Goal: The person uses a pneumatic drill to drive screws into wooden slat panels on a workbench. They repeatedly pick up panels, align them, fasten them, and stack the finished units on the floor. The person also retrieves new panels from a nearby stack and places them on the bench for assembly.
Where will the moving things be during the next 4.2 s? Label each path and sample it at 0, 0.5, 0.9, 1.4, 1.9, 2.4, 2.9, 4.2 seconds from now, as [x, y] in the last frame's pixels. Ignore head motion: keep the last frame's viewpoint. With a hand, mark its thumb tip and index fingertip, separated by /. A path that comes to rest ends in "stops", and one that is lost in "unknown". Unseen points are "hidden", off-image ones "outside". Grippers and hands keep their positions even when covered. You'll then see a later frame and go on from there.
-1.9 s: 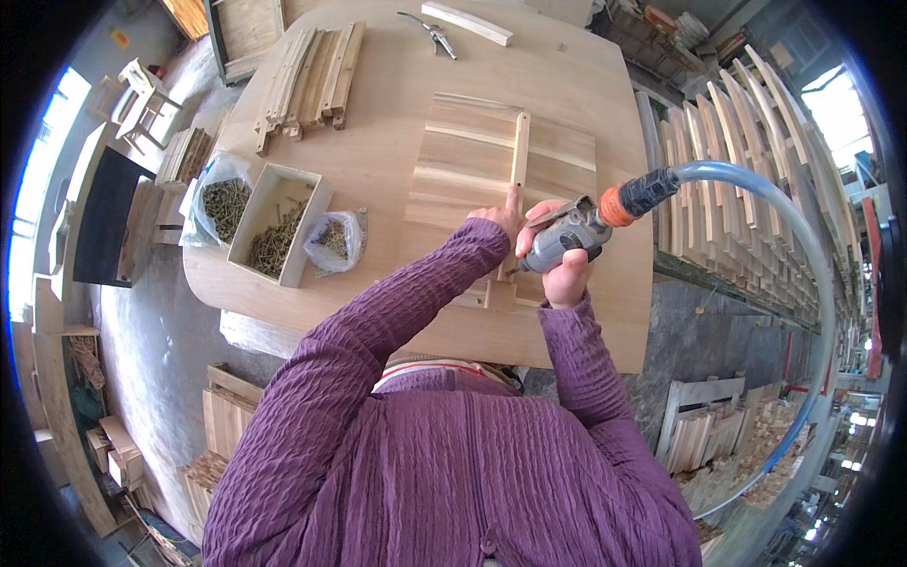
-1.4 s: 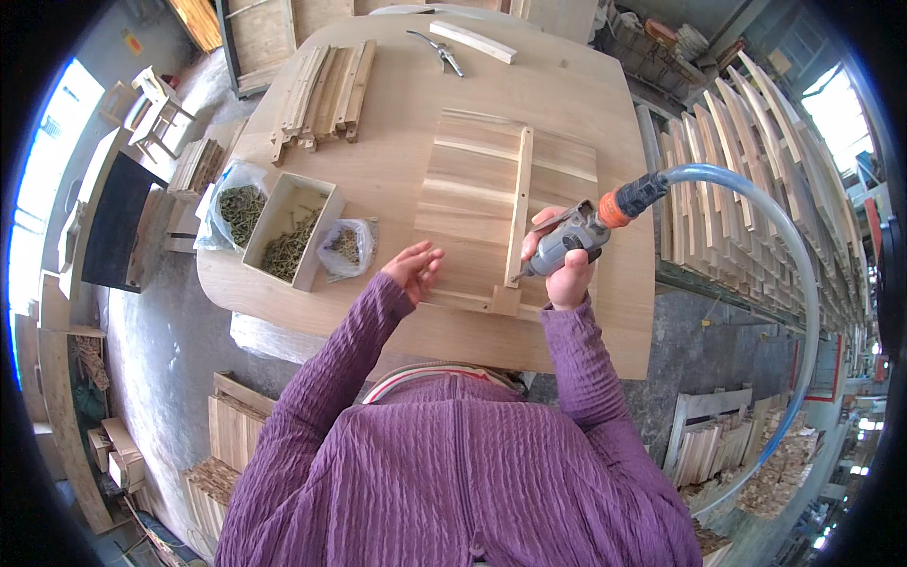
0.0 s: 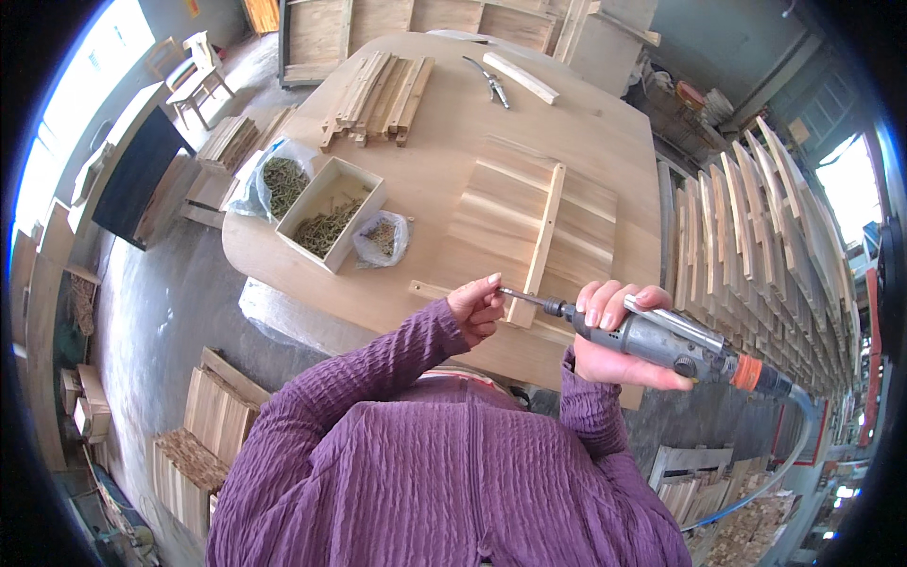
pneumatic drill with orange collar: [658, 340] [674, 334] [674, 331] [685, 379] [680, 420] [714, 407] [703, 379] [603, 167]
small brass screw: [499, 289] [536, 253] [540, 250] [557, 272] [555, 297] [629, 321] [589, 294] hidden
left hand: [492, 274]/[496, 291] [407, 240]/[407, 240] [393, 245]/[388, 241] [392, 235]/[385, 233] [434, 239]/[436, 235] [556, 297]/[556, 291] [556, 289]/[558, 285] [497, 216]/[509, 212]
right hand: [686, 399]/[647, 298] [698, 393]/[681, 288] [698, 391]/[682, 290] [694, 444]/[699, 337] [685, 487]/[700, 381] [710, 463]/[719, 369] [703, 439]/[704, 345] [609, 170]/[587, 163]

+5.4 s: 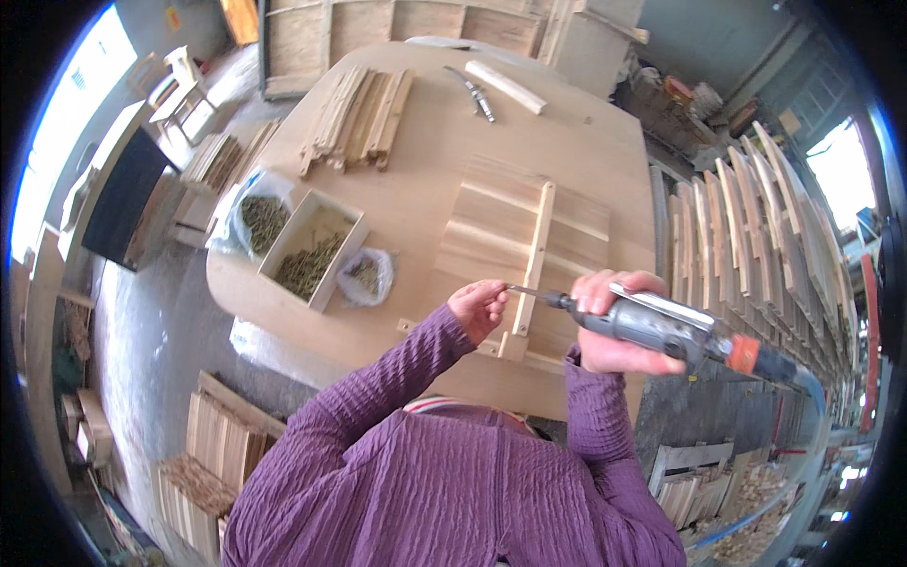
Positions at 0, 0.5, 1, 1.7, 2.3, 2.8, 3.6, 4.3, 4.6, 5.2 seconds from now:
pneumatic drill with orange collar: [652, 326] [654, 362] [677, 379] [670, 363] [658, 341] [650, 315] [625, 231] [596, 132] [593, 129] [664, 209]
small brass screw: [509, 286] [513, 299] [506, 310] [517, 298] [512, 289] [515, 257] [539, 226] hidden hidden hidden
left hand: [497, 284]/[503, 286] [503, 294]/[510, 301] [458, 294]/[459, 295] [376, 274]/[371, 271] [368, 275]/[366, 266] [470, 267]/[474, 263] [528, 244]/[533, 235] [540, 217]/[537, 196] [523, 295]/[533, 280] [495, 326]/[506, 307]
right hand: [681, 379]/[631, 280] [692, 423]/[650, 304] [703, 437]/[669, 324] [697, 422]/[662, 311] [686, 400]/[644, 292] [675, 390]/[636, 270] [639, 269]/[601, 200] [599, 129]/[581, 127] [592, 125]/[577, 126] [685, 218]/[667, 182]

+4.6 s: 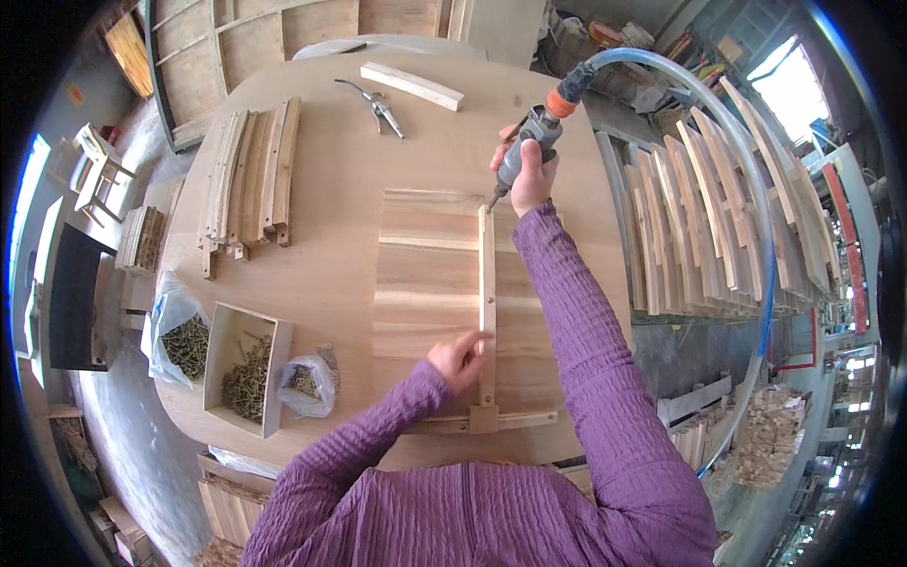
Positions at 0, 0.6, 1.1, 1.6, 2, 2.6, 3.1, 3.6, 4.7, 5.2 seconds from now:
pneumatic drill with orange collar: [530, 142] [643, 249] [619, 371] [619, 371] [619, 371] [619, 371] [619, 371] [619, 371] hidden hidden
wooden panel with pale stripes: [472, 301] [472, 301] [472, 301] [472, 301] [472, 301] [443, 229] [332, 326] [226, 499] outside outside
wooden strip with screw holes: [488, 302] [488, 302] [488, 302] [488, 302] [472, 295] hidden hidden hidden outside outside
left hand: [481, 355]/[488, 333] [458, 396]/[465, 373] [456, 391]/[461, 367] [467, 334]/[448, 300] [482, 294]/[459, 246] [451, 245]/[456, 220] [338, 410]/[341, 383] [290, 532]/[280, 511] outside outside
right hand: [529, 139]/[507, 136] [673, 263]/[641, 201] [636, 363]/[608, 344] [597, 388]/[592, 381] [579, 393]/[576, 389] [574, 390]/[572, 386] [579, 386]/[574, 384] [578, 387]/[569, 387] [377, 503]/[379, 504] outside

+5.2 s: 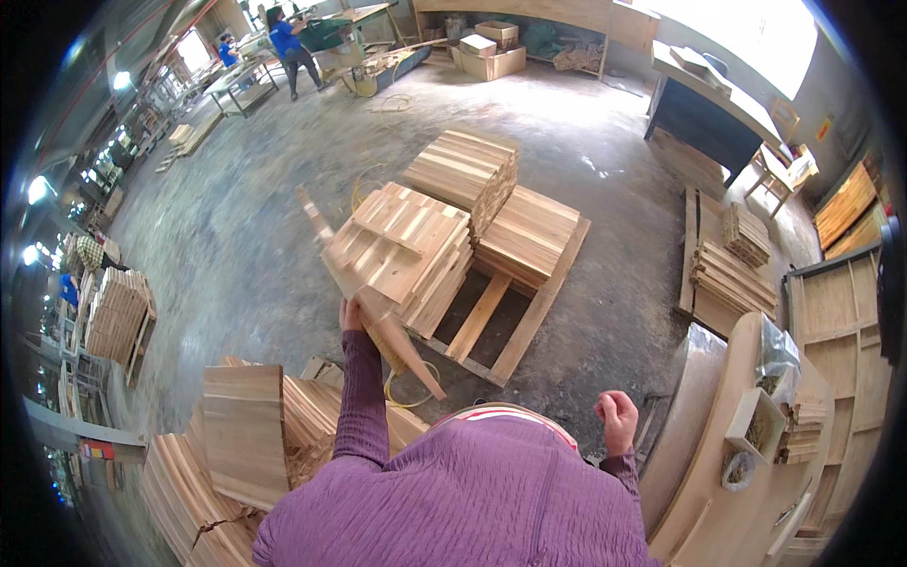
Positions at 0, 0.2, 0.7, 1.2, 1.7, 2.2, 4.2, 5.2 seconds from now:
wooden panel with pale stripes: [366, 295] [359, 298] [430, 244] [491, 290] [429, 251] [410, 233] [409, 228] [413, 220]
left hand: [369, 295]/[371, 284] [355, 325]/[367, 315] [361, 257]/[384, 255] [434, 314]/[456, 323] [381, 277]/[402, 296] [369, 256]/[388, 269] [396, 259]/[378, 262] [267, 487]/[262, 502]
right hand: [613, 399]/[607, 401] [558, 346]/[554, 349] [516, 249]/[503, 266] [553, 262]/[566, 275] [505, 223]/[510, 218] [569, 312]/[572, 313] [563, 335]/[564, 341] [522, 329]/[525, 334]

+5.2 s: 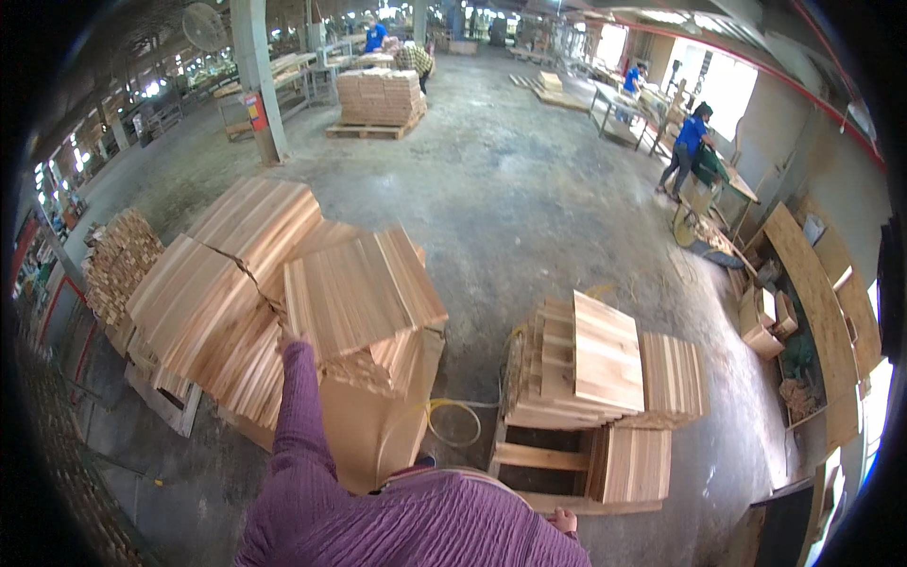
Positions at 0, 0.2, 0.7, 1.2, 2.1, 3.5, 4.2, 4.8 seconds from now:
brown wooden slat panel: [363, 293] [360, 301] [367, 303] [497, 311] hidden hidden hidden hidden
left hand: [305, 329]/[285, 325] [301, 331]/[287, 344] [310, 336]/[318, 335] [403, 344]/[413, 329] unknown
right hand: [557, 505]/[553, 508] [519, 484]/[521, 488] [506, 481]/[508, 487] [494, 488]/[499, 491] outside unknown

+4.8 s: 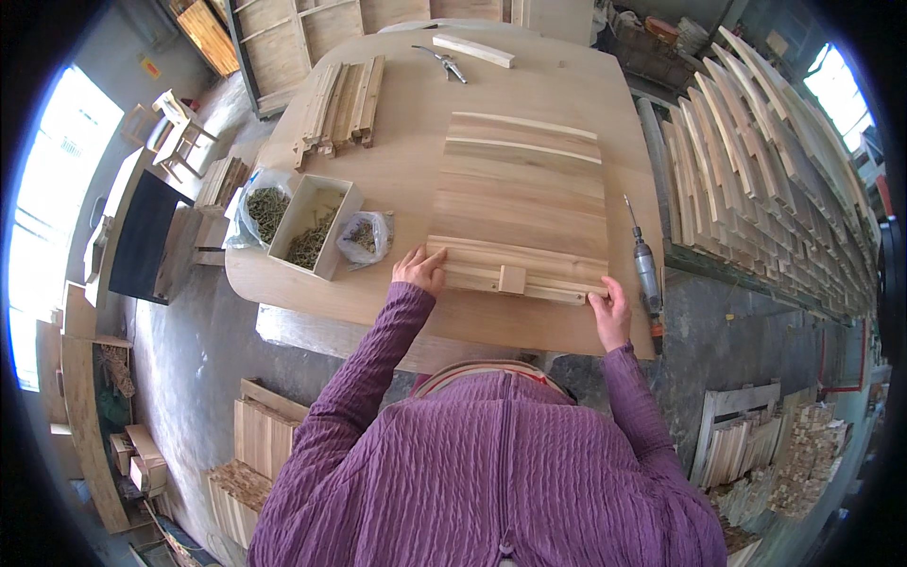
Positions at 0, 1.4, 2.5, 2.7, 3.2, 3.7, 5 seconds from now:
pneumatic drill with orange collar: [646, 274] [646, 274] [646, 274] [646, 274] [646, 274] [649, 279] [698, 250]
wooden strip with screw holes: hidden [374, 80] [535, 188] [535, 188] [529, 189] [530, 187] [523, 197]
left hand: [437, 269]/[443, 249] [383, 114]/[369, 103] [534, 241]/[530, 203] [533, 242]/[529, 206] [529, 240]/[524, 206] [533, 241]/[527, 207] [326, 240]/[320, 219]
right hand: [592, 296]/[604, 280] [587, 301]/[599, 289] [588, 301]/[599, 289] [596, 298]/[604, 288] [674, 334]/[648, 308] [670, 331]/[647, 310] [740, 190]/[733, 202]

